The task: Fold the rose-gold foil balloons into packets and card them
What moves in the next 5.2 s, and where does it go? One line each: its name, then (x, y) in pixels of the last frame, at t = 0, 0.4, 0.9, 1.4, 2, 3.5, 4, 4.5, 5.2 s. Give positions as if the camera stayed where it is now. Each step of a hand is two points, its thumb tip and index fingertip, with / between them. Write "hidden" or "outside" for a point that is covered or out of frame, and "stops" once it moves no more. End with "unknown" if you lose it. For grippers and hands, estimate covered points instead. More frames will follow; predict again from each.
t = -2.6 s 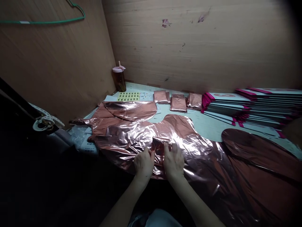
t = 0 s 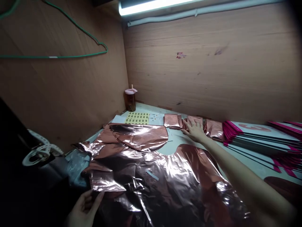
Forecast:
rose-gold foil balloon: (195, 125) (201, 137) stops
rose-gold foil balloon: (170, 183) (163, 189) (163, 189) (155, 180) (161, 187) (189, 190) (194, 202) (202, 217) (226, 206)
left hand: (103, 193)/(95, 189) (105, 190)/(103, 179) (104, 180)/(102, 176) (134, 139)/(132, 137) (147, 147)/(143, 147) outside/(216, 198) outside outside outside
right hand: (179, 131)/(180, 123) (146, 135)/(144, 133) (167, 153)/(166, 145) (144, 145)/(145, 149) (147, 142)/(148, 146) outside outside unknown

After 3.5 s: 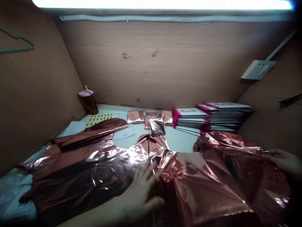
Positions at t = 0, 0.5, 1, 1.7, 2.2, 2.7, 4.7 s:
rose-gold foil balloon: (158, 173) (159, 180) (162, 188) (175, 170) (203, 167) (172, 170) (126, 152)
left hand: (158, 198)/(159, 170) (159, 218)/(162, 194) (168, 215)/(164, 222) (215, 210)/(202, 180) outside/(184, 193) (161, 183)/(162, 173) (94, 120)/(95, 122)
right hand: (261, 143)/(266, 155) (242, 203)/(232, 190) (282, 223)/(264, 198) unknown

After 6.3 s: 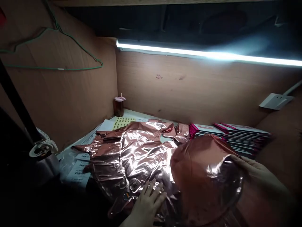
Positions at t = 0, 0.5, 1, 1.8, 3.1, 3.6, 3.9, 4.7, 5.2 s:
rose-gold foil balloon: (165, 167) (155, 165) (152, 163) (148, 185) (150, 179) (156, 188) (157, 186) (161, 181) (161, 181)
left hand: (166, 225)/(168, 190) (170, 222)/(168, 190) (155, 187)/(158, 184) (125, 207)/(135, 197) (165, 210)/(164, 182) (128, 203)/(137, 202) (131, 181)/(128, 187) (160, 188)/(162, 173) (160, 189)/(160, 172)

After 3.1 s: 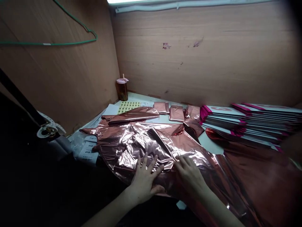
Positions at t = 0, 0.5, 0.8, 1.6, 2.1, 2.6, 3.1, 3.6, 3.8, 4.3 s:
rose-gold foil balloon: (153, 161) (158, 169) (159, 167) (163, 163) (164, 162) (162, 164) (150, 169) (159, 177) (167, 185) (158, 185)
left hand: (166, 188)/(167, 164) (130, 180)/(138, 179) (133, 161)/(131, 166) (163, 169)/(165, 156) (162, 170)/(164, 155) (162, 171)/(161, 159) (125, 162)/(118, 151) (150, 166)/(152, 153) (156, 158)/(158, 151) (148, 182)/(159, 171)
right hand: (176, 164)/(171, 159) (194, 193)/(182, 184) (193, 171)/(192, 175) (190, 163)/(192, 160) (195, 168)/(198, 157) (169, 151)/(166, 151) (168, 181)/(166, 179) (178, 192)/(169, 184) (174, 178)/(165, 167) (167, 193)/(155, 176)

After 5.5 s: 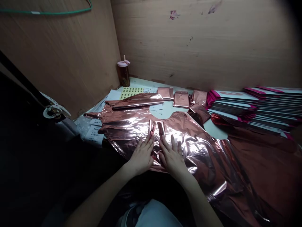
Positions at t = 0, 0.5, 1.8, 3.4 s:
rose-gold foil balloon: (157, 145) (155, 166) (154, 148) (168, 105)
rose-gold foil balloon: (189, 145) (189, 145) (189, 145) (157, 132)
left hand: (154, 159)/(158, 143) (143, 166)/(152, 158) (150, 146)/(152, 139) (134, 103)/(132, 100)
right hand: (161, 156)/(158, 143) (167, 187)/(157, 161) (152, 146)/(156, 134) (145, 113)/(147, 115)

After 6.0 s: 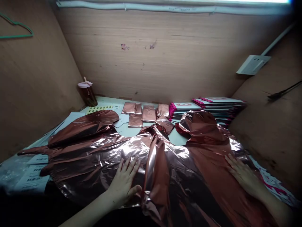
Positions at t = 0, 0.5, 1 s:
left hand: (143, 189)/(142, 162) (161, 212)/(153, 167) (146, 211)/(142, 174)
right hand: (229, 169)/(223, 159) (215, 161)/(212, 151) (172, 134)/(173, 134)

